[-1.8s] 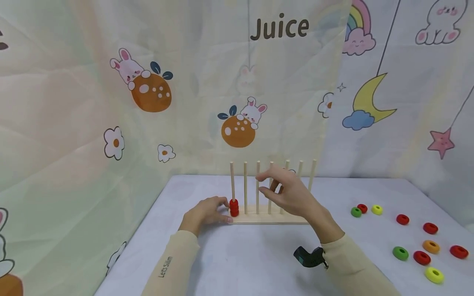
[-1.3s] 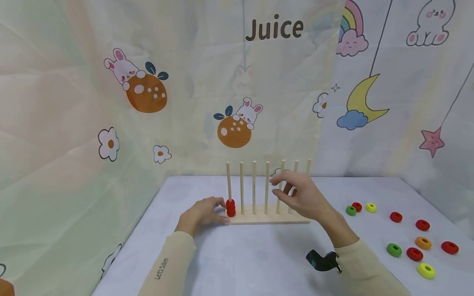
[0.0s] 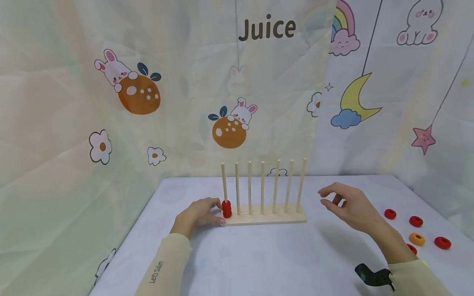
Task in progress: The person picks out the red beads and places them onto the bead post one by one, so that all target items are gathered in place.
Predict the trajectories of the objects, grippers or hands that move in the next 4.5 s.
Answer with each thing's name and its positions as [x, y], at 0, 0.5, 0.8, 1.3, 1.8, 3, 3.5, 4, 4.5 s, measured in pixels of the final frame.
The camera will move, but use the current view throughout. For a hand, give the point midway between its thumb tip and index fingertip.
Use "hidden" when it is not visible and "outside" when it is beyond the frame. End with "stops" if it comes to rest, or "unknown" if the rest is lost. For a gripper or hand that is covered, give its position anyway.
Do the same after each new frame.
red bead: [412, 249] [412, 249] [412, 249] [412, 249] [412, 249] hidden [401, 246] [383, 225] [368, 214]
right hand: [324, 201] [343, 206] [355, 210] [365, 214] [377, 223] [393, 245] [397, 250] [383, 228] [365, 220]

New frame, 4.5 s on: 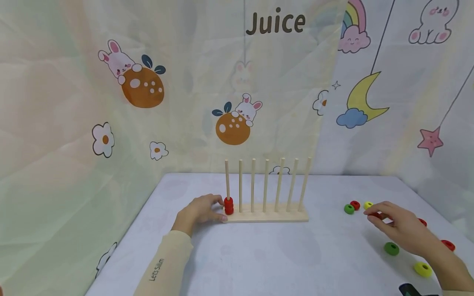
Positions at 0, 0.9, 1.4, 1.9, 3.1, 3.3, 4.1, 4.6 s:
red bead: [375, 216] [341, 207] [325, 200] [308, 193] [268, 177] [264, 173] [238, 167] [230, 158]
right hand: [369, 221] [340, 212] [325, 205] [307, 197] [269, 181] [264, 178] [239, 171] [230, 162]

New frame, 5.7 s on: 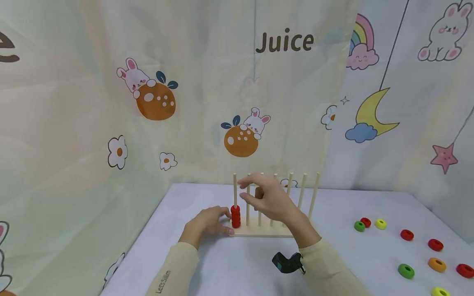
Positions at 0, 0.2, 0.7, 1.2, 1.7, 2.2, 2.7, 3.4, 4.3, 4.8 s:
right hand: [241, 191] [248, 198] [274, 215] [294, 221] [317, 219] [331, 221] [347, 220] [364, 223] [372, 229] [373, 227]

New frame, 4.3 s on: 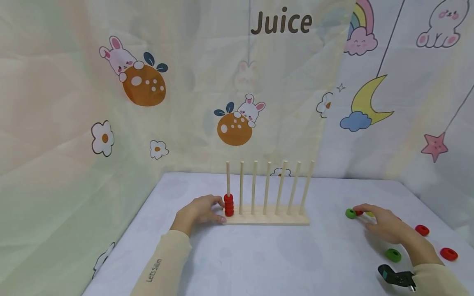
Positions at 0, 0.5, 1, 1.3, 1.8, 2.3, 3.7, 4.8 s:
red bead: [358, 212] [361, 213] [360, 216] [361, 221] [359, 218] [350, 209] [298, 197] [265, 183]
right hand: [363, 218] [364, 215] [361, 218] [362, 223] [356, 216] [344, 212] [296, 200] [263, 187]

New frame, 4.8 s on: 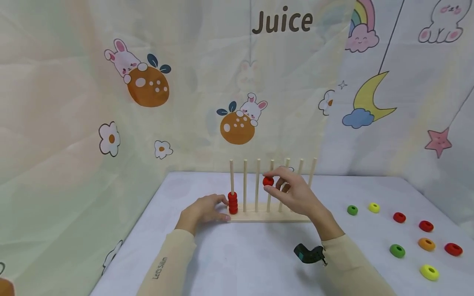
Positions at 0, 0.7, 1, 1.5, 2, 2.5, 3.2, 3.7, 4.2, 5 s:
red bead: [268, 181] [245, 170] [241, 165] [233, 158] [232, 165] [233, 190] stops
right hand: [266, 185] [246, 173] [241, 168] [232, 161] [230, 160] [232, 163] [262, 176] [284, 183] [309, 192] [356, 204]

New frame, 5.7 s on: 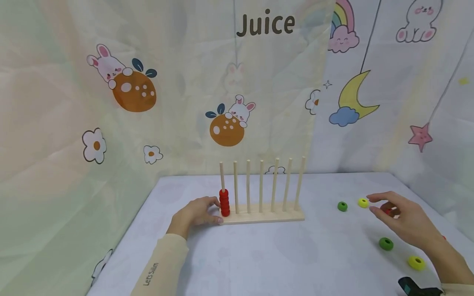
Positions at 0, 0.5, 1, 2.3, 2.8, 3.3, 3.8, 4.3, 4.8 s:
red bead: hidden hidden hidden hidden [427, 225] [400, 205] [368, 195] [338, 188] [317, 185]
right hand: [373, 206] [390, 212] [409, 218] unknown

